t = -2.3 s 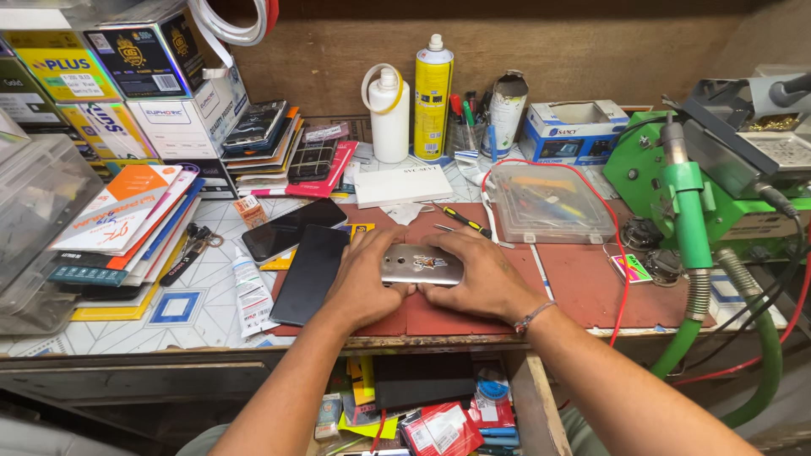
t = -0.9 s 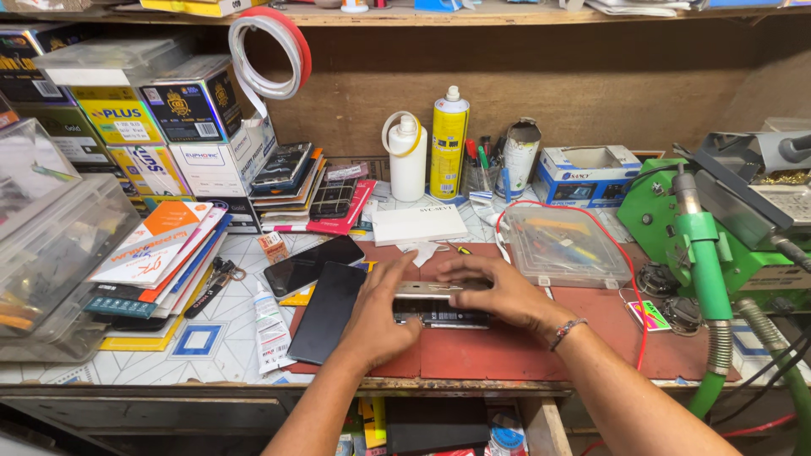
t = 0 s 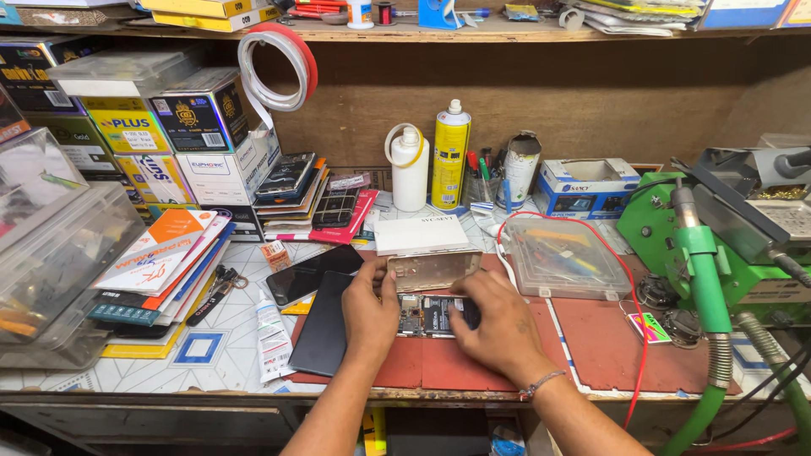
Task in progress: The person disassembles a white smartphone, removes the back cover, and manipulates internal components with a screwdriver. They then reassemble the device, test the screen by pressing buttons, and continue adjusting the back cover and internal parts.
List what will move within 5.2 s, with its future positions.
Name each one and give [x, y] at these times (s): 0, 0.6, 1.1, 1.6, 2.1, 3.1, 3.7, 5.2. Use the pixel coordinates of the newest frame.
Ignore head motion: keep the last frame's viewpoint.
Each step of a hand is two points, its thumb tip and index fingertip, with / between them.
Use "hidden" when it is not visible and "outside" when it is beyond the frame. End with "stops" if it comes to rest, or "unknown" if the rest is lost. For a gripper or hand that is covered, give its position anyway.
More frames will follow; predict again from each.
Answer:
left hand: [392, 273]/[391, 263] [387, 280]/[389, 274] [393, 292]/[400, 286] [395, 297]/[402, 283] [400, 310]/[414, 306] [411, 308]/[420, 304] [419, 298]/[416, 303] [388, 308]/[395, 289]
right hand: [454, 309]/[457, 294] [431, 349]/[438, 296] [431, 349]/[438, 294] [430, 349]/[436, 294] [432, 350]/[438, 294] [432, 352]/[435, 298] [431, 352]/[434, 297] [432, 355]/[425, 302]

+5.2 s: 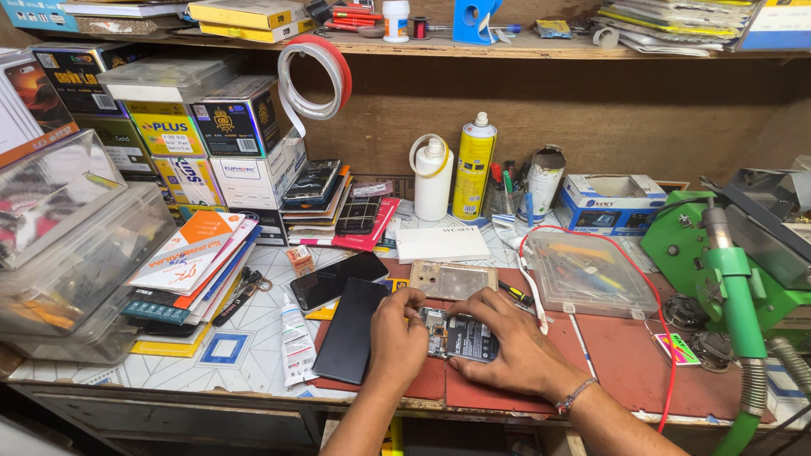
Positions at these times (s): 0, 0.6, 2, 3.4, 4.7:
white smartphone: [454, 337] [450, 340] [461, 339] [460, 330] [469, 308]
left hand: [411, 316]/[419, 297] [412, 321]/[423, 304] [427, 340]/[445, 309] [447, 339]/[448, 318] [442, 304]/[438, 278]
right hand: [457, 366]/[451, 312] [456, 367]/[449, 322] [458, 370]/[467, 330] [464, 347]/[468, 325] [469, 288]/[479, 310]

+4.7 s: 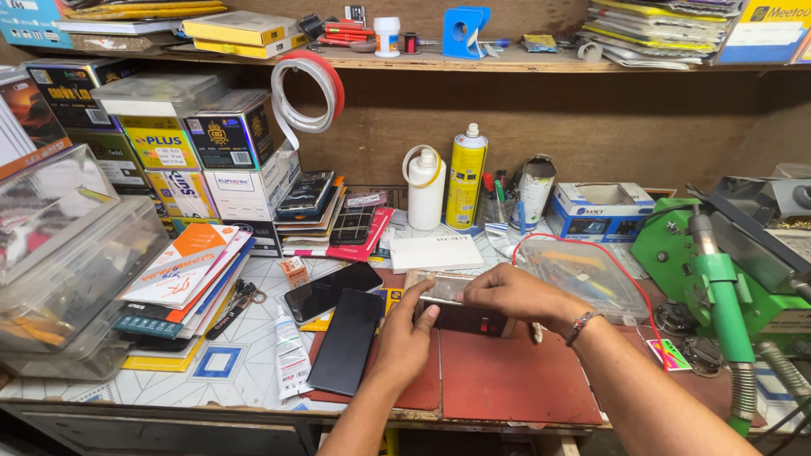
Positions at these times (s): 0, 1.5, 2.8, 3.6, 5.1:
left hand: [435, 313]/[431, 286] [437, 309]/[433, 284] [439, 295]/[439, 302] [438, 301]/[437, 294] [438, 302]/[437, 294]
right hand: [461, 296]/[471, 318] [460, 294]/[492, 313] [466, 295]/[460, 301] stops

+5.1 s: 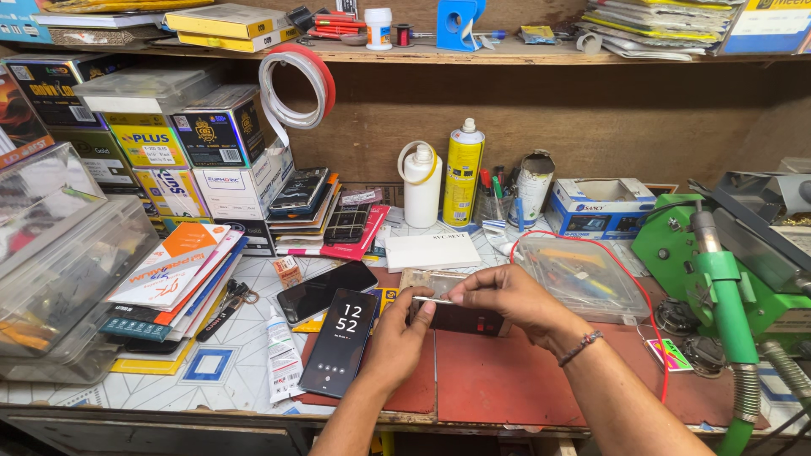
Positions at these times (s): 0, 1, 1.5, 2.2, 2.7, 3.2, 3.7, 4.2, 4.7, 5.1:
left hand: [432, 304]/[432, 296] [433, 296]/[430, 305] [432, 297]/[431, 307] [421, 293]/[433, 296] [421, 292]/[435, 300] [421, 290]/[435, 299] [422, 291]/[432, 308] [422, 290]/[435, 295] [422, 289]/[427, 287] [426, 318]/[413, 296]
right hand: [461, 301]/[455, 300] [462, 293]/[456, 302] [459, 292]/[459, 302] [458, 290]/[458, 296] [459, 288]/[458, 296] [458, 287]/[459, 295] [459, 287]/[458, 297] [473, 302]/[469, 285] [479, 321]/[480, 296] [487, 317]/[490, 292]

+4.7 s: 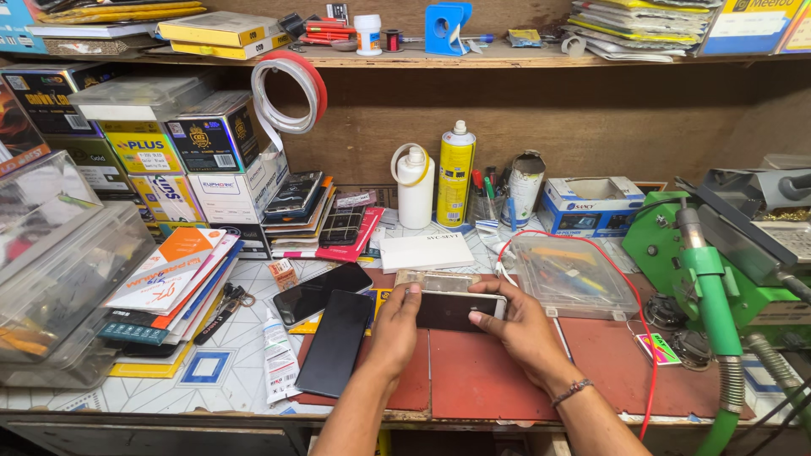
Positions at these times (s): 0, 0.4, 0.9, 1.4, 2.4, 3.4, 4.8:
white smartphone: [456, 312] [460, 308] [456, 308] [445, 315] [448, 313] [442, 320] [445, 305]
left hand: [414, 287]/[419, 285] [418, 315]/[405, 294] [449, 361]/[421, 347] [449, 354]/[382, 293] [446, 326]/[414, 297] [425, 328]/[409, 304] [436, 318]/[431, 310]

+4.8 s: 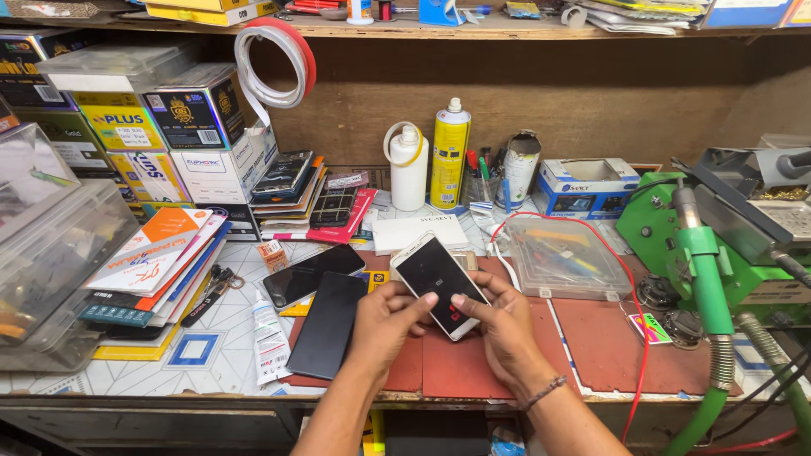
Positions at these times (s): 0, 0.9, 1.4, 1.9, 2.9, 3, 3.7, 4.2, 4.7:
white smartphone: [441, 286] [430, 291] [431, 287] [423, 292] [422, 291] [422, 291] [414, 285] [421, 288] [421, 289]
small red and blue sticker: [455, 313] [431, 320] [432, 318] [419, 323] [419, 324] [419, 323] [414, 316] [420, 323] [424, 327]
left hand: [431, 300]/[426, 292] [411, 289]/[416, 284] [412, 289]/[422, 283] [408, 288]/[419, 295] [409, 293]/[421, 295] [410, 289]/[420, 294] [400, 285]/[410, 290] [411, 291]/[415, 304] [411, 290]/[419, 294]
right hand: [457, 299]/[459, 277] [442, 302]/[441, 284] [452, 298]/[437, 284] [430, 312]/[452, 299] [431, 331]/[437, 327] [438, 331]/[447, 330] [432, 330]/[430, 320] stops

